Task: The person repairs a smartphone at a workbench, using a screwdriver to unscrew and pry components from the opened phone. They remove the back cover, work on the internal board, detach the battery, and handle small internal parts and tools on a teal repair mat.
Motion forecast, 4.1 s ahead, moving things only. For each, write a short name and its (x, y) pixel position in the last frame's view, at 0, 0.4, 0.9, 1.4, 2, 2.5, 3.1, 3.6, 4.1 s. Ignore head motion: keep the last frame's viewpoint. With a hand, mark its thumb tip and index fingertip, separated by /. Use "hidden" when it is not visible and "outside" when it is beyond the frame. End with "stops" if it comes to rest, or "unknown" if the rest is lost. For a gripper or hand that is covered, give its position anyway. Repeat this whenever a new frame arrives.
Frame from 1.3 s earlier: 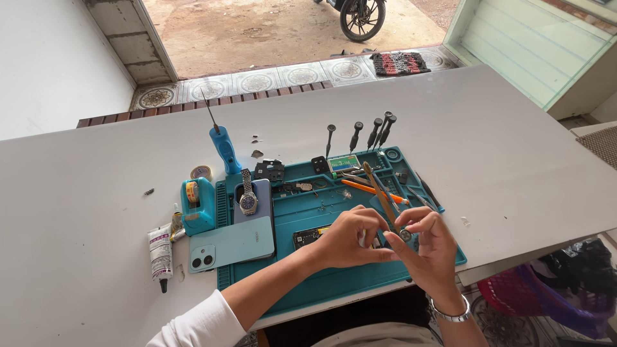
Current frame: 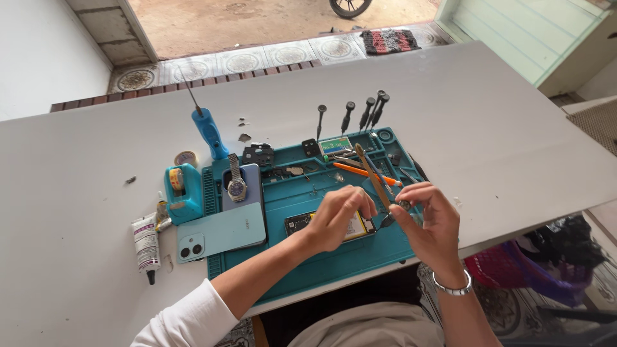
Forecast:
dark precision screwdriver: (394, 213) (400, 206) (408, 203) (405, 205) (403, 199) (390, 215) (388, 218) (386, 218) (384, 213)
left hand: (357, 195)/(364, 218) (378, 228)/(372, 211) (362, 206)/(355, 202) (324, 177)/(317, 173) (331, 190)/(322, 186) (365, 218)/(353, 217) stops
right hand: (392, 209)/(403, 199) (404, 201)/(416, 192) (421, 196)/(433, 191) (399, 206)/(411, 189) (394, 207)/(409, 181) (385, 223)/(399, 199) (375, 224)/(395, 204) (374, 223)/(392, 205) (370, 215)/(388, 197)

